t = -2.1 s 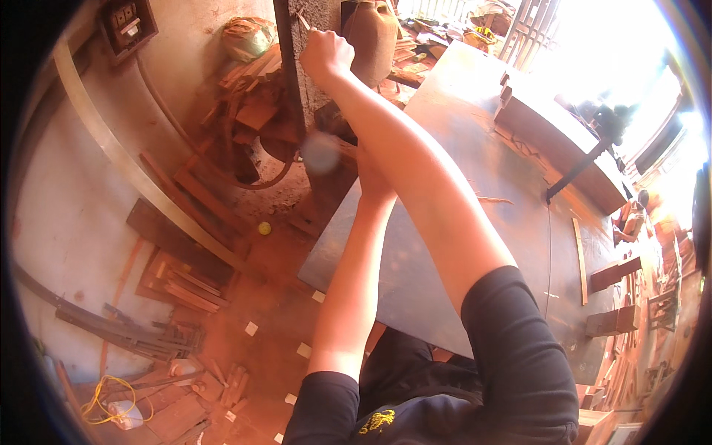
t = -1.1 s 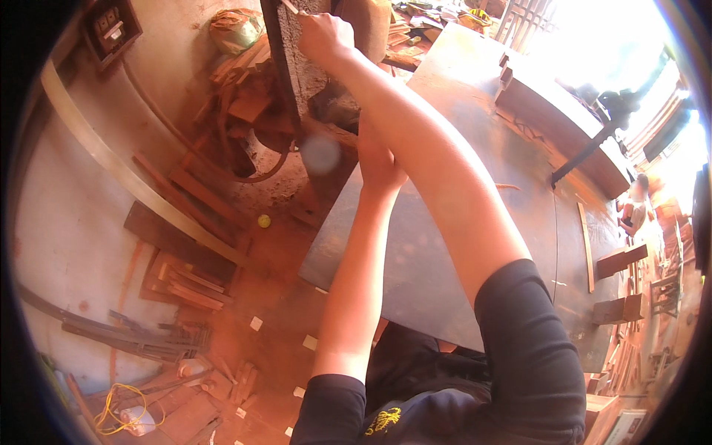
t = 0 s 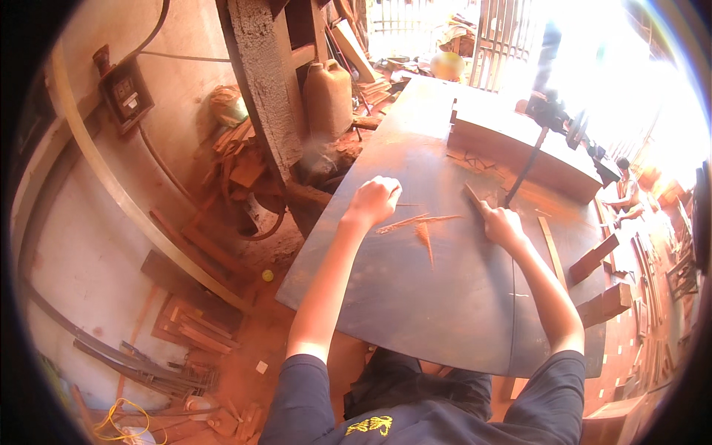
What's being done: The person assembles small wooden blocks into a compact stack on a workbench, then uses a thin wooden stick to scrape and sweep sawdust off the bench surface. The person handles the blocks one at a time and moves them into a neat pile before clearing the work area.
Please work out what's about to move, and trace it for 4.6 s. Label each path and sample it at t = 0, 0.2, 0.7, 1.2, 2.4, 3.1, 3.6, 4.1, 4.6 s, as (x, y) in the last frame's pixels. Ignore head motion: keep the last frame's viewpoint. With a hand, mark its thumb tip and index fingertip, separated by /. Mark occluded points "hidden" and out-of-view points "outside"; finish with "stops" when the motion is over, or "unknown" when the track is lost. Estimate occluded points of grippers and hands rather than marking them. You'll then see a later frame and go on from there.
thin flat wooden stick: (477, 202) (473, 201) (470, 191) (473, 189) (404, 212) (481, 265) stops
small pile of reddish sawdust: (423, 230) (423, 230) (423, 230) (423, 230) (398, 228) (416, 246) stops
left hand: (398, 189)/(395, 193) (392, 197)/(393, 196) (379, 178)/(382, 179) (158, 193)/(148, 178) (235, 238)/(270, 221) (168, 234)/(178, 218) unknown
right hand: (490, 220)/(484, 202) (485, 221)/(479, 200) (481, 209)/(478, 193) (484, 205)/(479, 188) (413, 226)/(414, 219) (367, 362)/(372, 317) (343, 340)/(287, 342) (351, 343)/(325, 367) (480, 302)/(397, 292)

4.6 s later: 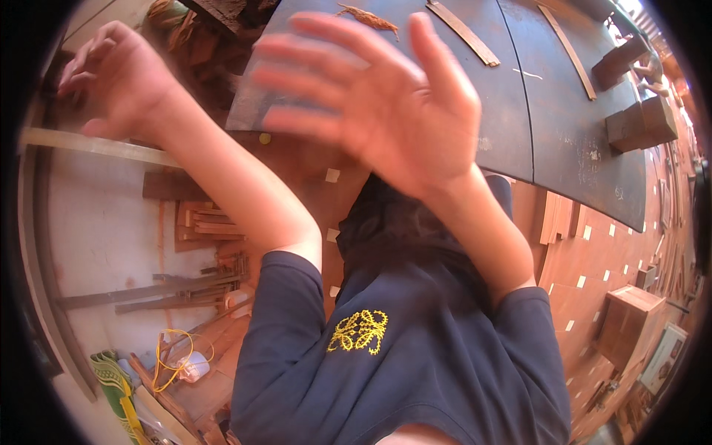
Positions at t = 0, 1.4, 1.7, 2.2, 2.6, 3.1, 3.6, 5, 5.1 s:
thin flat wooden stick: (464, 33) outside outside (400, 25) (392, 31) (423, 14) hidden (324, 6) (321, 5)
left hand: (80, 129)/(61, 103) (260, 70)/(269, 63) (272, 66)/(267, 61) (287, 61)/(268, 49) (277, 57)/(260, 51) (279, 58)/(265, 57) (265, 49)/(268, 39) (247, 75)/(253, 63) (245, 78)/(251, 67)
right hand: (431, 6)/(290, 20) (447, 5)/(461, 2) outside (384, 1)/outside (362, 7)/(374, 1) (430, 11)/(435, 6) (357, 19)/(364, 22) (337, 17)/(341, 15) (335, 21)/(337, 19)

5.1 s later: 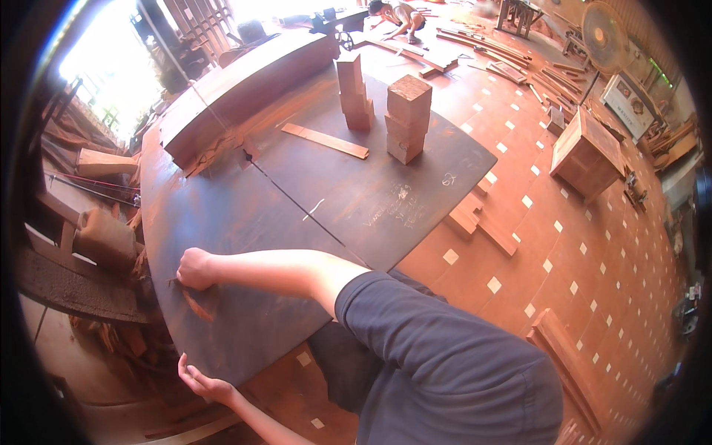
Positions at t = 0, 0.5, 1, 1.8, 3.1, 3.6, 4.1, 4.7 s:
thin flat wooden stick: (178, 280) (175, 290) (178, 286) (179, 277) (203, 322) (170, 295) (205, 318) (202, 237)
small pile of reddish sawdust: (197, 306) (197, 306) (197, 306) (197, 306) (213, 314) (212, 312) (212, 314) (218, 323)
left hand: (187, 368)/(183, 356) (189, 370)/(184, 361) (193, 371)/(185, 362) (187, 363)/(179, 356) (203, 335)/(178, 331) (202, 343)/(171, 338) (208, 352)/(196, 332) (206, 357)/(181, 340)
right hand: (195, 281)/(195, 276) (192, 298)/(193, 297) (196, 292)/(197, 292) (186, 267)/(179, 268) (208, 302)/(198, 319) (169, 280)/(167, 286) (208, 294)/(203, 306) (215, 234)/(215, 232)

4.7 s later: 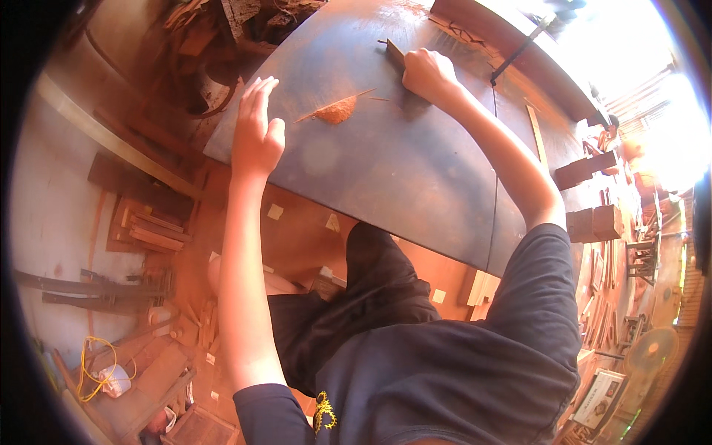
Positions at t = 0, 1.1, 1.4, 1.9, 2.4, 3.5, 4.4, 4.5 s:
thin flat wooden stick: (399, 59) (341, 82) (374, 83) (364, 119) (345, 108) (320, 144) (309, 89) (315, 97)
left hand: (272, 119)/(275, 80) (271, 123)/(277, 79) (264, 120)/(266, 80) (263, 118)/(269, 80) (262, 107)/(264, 77) (257, 100)/(256, 77) (249, 102)/(251, 76) (251, 103)/(252, 76)
right hand: (412, 73)/(411, 72) (364, 96)/(358, 90) (391, 104)/(380, 91) (362, 116)/(366, 102) (344, 103)/(338, 86) (319, 141)/(321, 133) (338, 80)/(329, 82) (346, 88)/(337, 89)

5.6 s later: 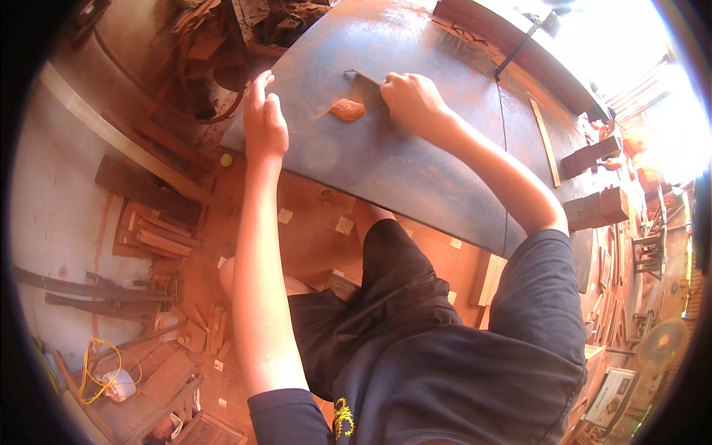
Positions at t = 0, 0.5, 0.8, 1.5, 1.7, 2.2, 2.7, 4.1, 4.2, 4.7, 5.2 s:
thin flat wooden stick: (374, 86) (368, 106) (367, 107) (362, 100) (364, 86) (357, 90) (338, 82) (332, 61) (339, 68) (359, 112) (370, 96)
left hand: (268, 95)/(270, 72) (266, 95)/(268, 72) (266, 94)/(269, 71) (266, 94)/(269, 73) (267, 95)/(270, 73) (265, 94)/(270, 72) (265, 96)/(269, 75) (258, 100)/(266, 77) (255, 103)/(263, 80) (264, 98)/(268, 77) (263, 99)/(267, 79)
right hand: (397, 103)/(394, 99) (396, 122)/(396, 120) (395, 127)/(397, 126) (390, 112)/(388, 110) (394, 102)/(384, 95) (387, 88)/(376, 85) (348, 82)/(332, 84) (360, 74)/(352, 66) (365, 83)/(360, 76) (377, 125)/(374, 119) (387, 112)/(384, 104)

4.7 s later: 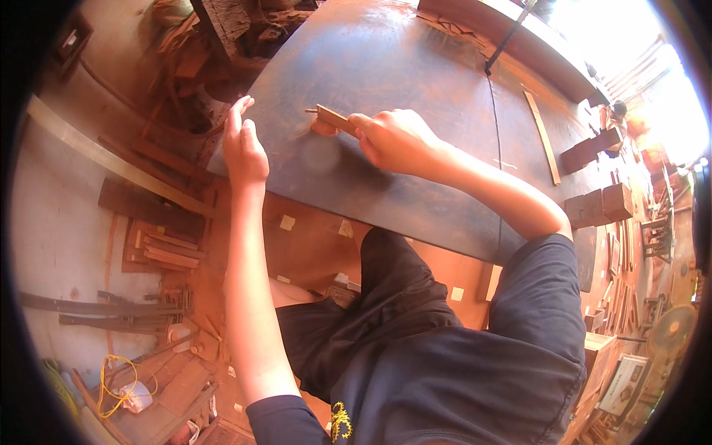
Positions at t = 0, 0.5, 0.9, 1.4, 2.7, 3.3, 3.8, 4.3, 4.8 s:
thin flat wooden stick: (344, 123) (353, 106) (348, 114) (338, 99) (325, 98) (320, 100) (467, 120) (478, 139) (471, 133)
left hand: (246, 120)/(249, 97) (246, 121)/(249, 98) (246, 120)/(250, 96) (247, 120)/(251, 97) (246, 123)/(249, 99) (244, 122)/(249, 97) (243, 124)/(248, 100) (232, 124)/(242, 104) (229, 125)/(238, 104)
right hand: (362, 136)/(360, 129) (372, 122)/(368, 113) (366, 131)/(364, 123) (358, 109)/(355, 102) (353, 92)/(341, 88) (332, 95)/(319, 96) (482, 140)/(482, 138) (488, 152)/(489, 152) (481, 155)/(480, 150)

